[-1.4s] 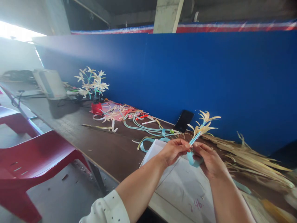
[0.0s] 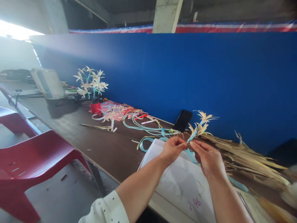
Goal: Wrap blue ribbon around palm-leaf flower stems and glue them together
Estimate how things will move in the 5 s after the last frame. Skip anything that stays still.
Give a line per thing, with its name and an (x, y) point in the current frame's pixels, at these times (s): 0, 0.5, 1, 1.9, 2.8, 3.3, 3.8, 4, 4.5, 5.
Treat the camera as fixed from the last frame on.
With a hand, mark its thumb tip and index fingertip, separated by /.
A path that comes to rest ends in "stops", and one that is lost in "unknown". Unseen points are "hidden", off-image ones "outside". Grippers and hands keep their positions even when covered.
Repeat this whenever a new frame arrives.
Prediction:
palm-leaf flower sprig with blue stem: (197, 129) (196, 128) (195, 128) (202, 127) (208, 125) (209, 120) (204, 113) (202, 114) (220, 111) (223, 110)
light blue ribbon: (192, 155) (190, 155) (188, 154) (192, 155) (197, 157) (197, 154) (191, 148) (191, 147) (197, 148) (198, 148)
left hand: (190, 143)/(185, 145) (187, 143)/(184, 145) (183, 144)/(185, 147) (192, 143)/(191, 146) (199, 141)/(197, 142) (197, 137)/(197, 139) (193, 125)/(192, 130) (191, 127)/(191, 130) (208, 125)/(206, 125) (211, 122)/(208, 125)
right hand: (190, 142)/(190, 141) (189, 142)/(189, 141) (186, 140)/(187, 142) (194, 141)/(193, 139) (201, 139)/(200, 136) (198, 133)/(199, 133) (194, 122)/(191, 122) (193, 123)/(189, 122) (207, 122)/(204, 119) (210, 121)/(206, 119)

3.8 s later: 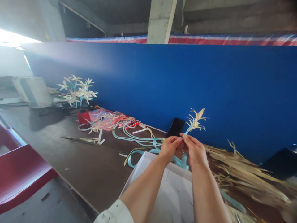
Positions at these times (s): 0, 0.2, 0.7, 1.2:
palm-leaf flower sprig with blue stem: (193, 124) (192, 124) (209, 121) (211, 121)
light blue ribbon: (181, 162) (182, 162) (188, 163) (189, 163)
left hand: (182, 137)/(183, 141) (181, 138)/(182, 141) (198, 137)/(196, 136) (200, 134)/(198, 136)
right hand: (184, 133)/(181, 132) (182, 135)/(179, 133) (197, 133)/(194, 129) (199, 133)/(196, 129)

